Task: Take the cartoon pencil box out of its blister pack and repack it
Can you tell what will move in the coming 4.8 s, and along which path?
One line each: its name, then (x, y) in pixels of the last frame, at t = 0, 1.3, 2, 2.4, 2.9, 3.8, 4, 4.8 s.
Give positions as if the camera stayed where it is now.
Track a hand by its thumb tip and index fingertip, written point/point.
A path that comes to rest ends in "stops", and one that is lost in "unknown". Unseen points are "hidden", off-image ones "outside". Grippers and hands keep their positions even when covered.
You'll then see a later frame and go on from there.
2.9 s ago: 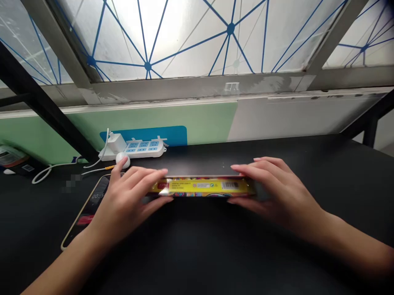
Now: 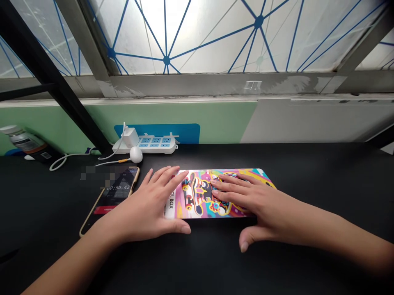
cartoon pencil box with green interior: hidden (206, 191) (192, 188) (191, 179) (201, 177) (201, 178) (201, 179) (204, 177)
colorful printed cardboard backing card: (219, 193) (275, 196) (297, 198) (331, 200) (228, 244) (214, 228) stops
clear plastic blister tray: hidden (205, 200) (205, 197) (205, 190) (213, 189) (212, 189) (214, 194) (220, 199)
left hand: (186, 217)/(186, 172) (159, 180)/(159, 174) (208, 201)/(205, 175) (200, 185)/(199, 167) (211, 183)/(208, 167) (207, 181)/(207, 167) (206, 182)/(207, 169) (201, 176)/(196, 167)
right hand: (240, 250)/(211, 193) (230, 220)/(209, 194) (258, 203)/(232, 191) (292, 197)/(258, 177) (172, 288)/(165, 243) (173, 249)/(170, 242) (175, 247)/(178, 242) (226, 186)/(224, 166)

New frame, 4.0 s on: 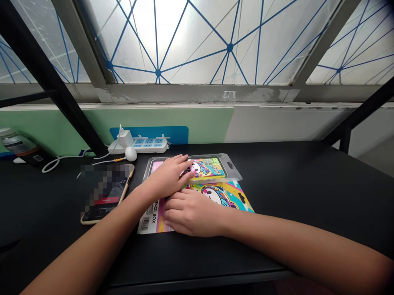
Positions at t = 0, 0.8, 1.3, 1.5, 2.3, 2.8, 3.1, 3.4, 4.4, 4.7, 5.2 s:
cartoon pencil box with green interior: (188, 170) (192, 169) (191, 168) (194, 173) (210, 209) (211, 212) (211, 210) (209, 207) (203, 210) stops
left hand: (192, 172)/(193, 162) (188, 167)/(184, 161) (172, 171)/(172, 156) (166, 180)/(171, 166) (164, 231)/(156, 190) (164, 236)/(156, 191) (164, 233)/(163, 197) (163, 229)/(162, 199) (167, 236)/(152, 189) (165, 233)/(154, 190) (164, 230)/(155, 192)
right hand: (167, 220)/(169, 219) (209, 176)/(209, 160) (211, 168)/(214, 158) (226, 176)/(221, 162) (238, 230)/(227, 197) (249, 178)/(244, 190) (258, 228)/(243, 192) (247, 216)/(237, 194) (213, 201)/(213, 193) (186, 202)/(190, 197) (182, 200)/(196, 196)

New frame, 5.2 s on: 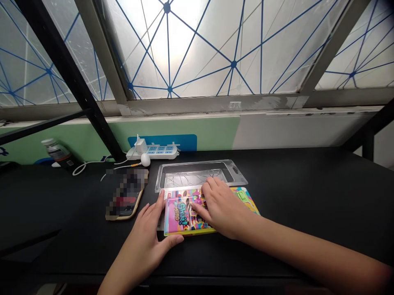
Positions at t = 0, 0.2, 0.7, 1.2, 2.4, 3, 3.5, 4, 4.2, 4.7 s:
cartoon pencil box with green interior: (211, 211) (211, 212) (209, 213) (213, 214) (199, 169) (199, 173) (196, 173) (187, 173) stops
colorful printed cardboard backing card: (206, 206) (206, 206) (206, 206) (206, 206) (206, 206) (206, 206) (206, 206) (216, 217) (216, 217) (227, 226)
clear plastic blister tray: (201, 175) (201, 175) (201, 175) (201, 175) (201, 175) (201, 175) (201, 172) (193, 172) stops
left hand: (175, 229)/(167, 194) (176, 229)/(168, 195) (159, 234)/(171, 197) (172, 223)/(170, 196) (179, 178)/(174, 159) (180, 180)/(177, 167) (200, 179)/(195, 164) (189, 176)/(186, 165) stops
right hand: (191, 202)/(204, 199) (189, 201)/(204, 196) (234, 268)/(228, 239) (260, 248)/(246, 197) (225, 178)/(223, 158) (226, 180)/(220, 168) (217, 238)/(202, 204) (218, 224)/(216, 204) (215, 211)/(216, 195) (221, 205)/(226, 198)

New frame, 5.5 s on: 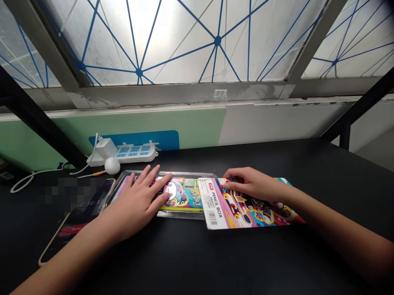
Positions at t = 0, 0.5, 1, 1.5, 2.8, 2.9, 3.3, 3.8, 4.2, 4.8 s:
cartoon pencil box with green interior: (159, 195) (161, 195) (166, 195) (188, 196) hidden hidden (193, 184) (195, 191) (196, 192) (194, 180)
colorful printed cardboard backing card: (252, 203) (254, 195) (244, 200) (252, 195) (206, 195) (205, 196) (198, 195) (198, 213) (200, 213) (197, 168)
clear plastic blister tray: (164, 196) (167, 196) (170, 196) (191, 197) hidden hidden (191, 184) (194, 193) (195, 193) (192, 181)
left hand: (168, 192)/(170, 173) (169, 193)/(172, 177) (176, 196)/(174, 175) (152, 168)/(155, 160) (168, 190)/(165, 175) (169, 190)/(164, 173) (167, 195)/(162, 200) (178, 211)/(174, 180) (175, 210)/(176, 179) (168, 192)/(169, 167)
right hand: (221, 184)/(225, 187) (231, 179)/(232, 179) (217, 180)/(220, 181) (228, 179)/(230, 179) (212, 185)/(218, 176) (211, 188)/(221, 177) (222, 186)/(233, 190) (219, 209)/(198, 192) (213, 210)/(203, 178) (218, 189)/(215, 166)

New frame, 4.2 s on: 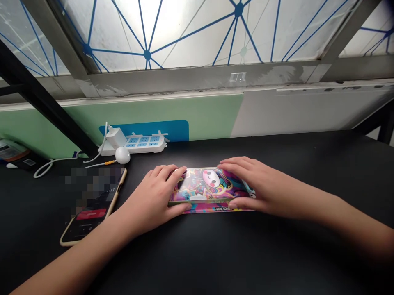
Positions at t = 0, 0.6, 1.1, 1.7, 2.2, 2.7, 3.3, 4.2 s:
cartoon pencil box with green interior: (209, 185) (209, 173) hidden hidden hidden hidden (180, 194) (182, 189)
colorful printed cardboard backing card: (212, 207) (210, 161) (199, 178) (201, 182) (201, 181) (212, 184) (237, 182) (245, 181)
clear plastic blister tray: (211, 187) (210, 174) hidden hidden hidden hidden (178, 193) (181, 187)
left hand: (187, 203)/(188, 171) (181, 185)/(182, 158) (184, 197)/(180, 189) (194, 204)/(182, 166) (189, 208)/(179, 165) (196, 213)/(185, 168) (197, 211)/(185, 168) (187, 201)/(191, 172)
right hand: (229, 205)/(217, 172) (235, 183)/(232, 159) (223, 190)/(214, 182) (216, 218)/(200, 187) (230, 238)/(205, 188) (220, 233)/(214, 192) (243, 233)/(220, 188) (227, 225)/(212, 177)

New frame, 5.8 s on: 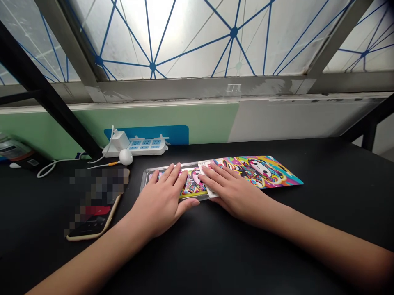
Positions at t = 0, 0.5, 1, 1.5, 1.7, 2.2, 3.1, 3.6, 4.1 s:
cartoon pencil box with green interior: (187, 184) (171, 178) (178, 173) (187, 172) (188, 173) (188, 170) stops
colorful printed cardboard backing card: (250, 175) (258, 172) (239, 233) (199, 209) (199, 210) (200, 209) (198, 212) stops
clear plastic blister tray: (190, 184) (175, 178) (183, 173) (192, 172) (192, 172) (192, 170) (189, 171) stops
left hand: (198, 200)/(186, 172) (175, 181)/(167, 172) (174, 180)/(173, 167) (181, 187)/(181, 167) (182, 187)/(181, 167) (179, 181)/(182, 166) (175, 179)/(180, 165) (175, 178)/(176, 161) (168, 173)/(167, 155)
right hand: (211, 194)/(199, 177) (229, 179)/(209, 172) (201, 270)/(182, 250) (161, 248)/(147, 219) (161, 243)/(151, 223) (159, 240)/(151, 222) (197, 167)/(199, 169) (207, 174)/(204, 159) (208, 173)/(207, 158)

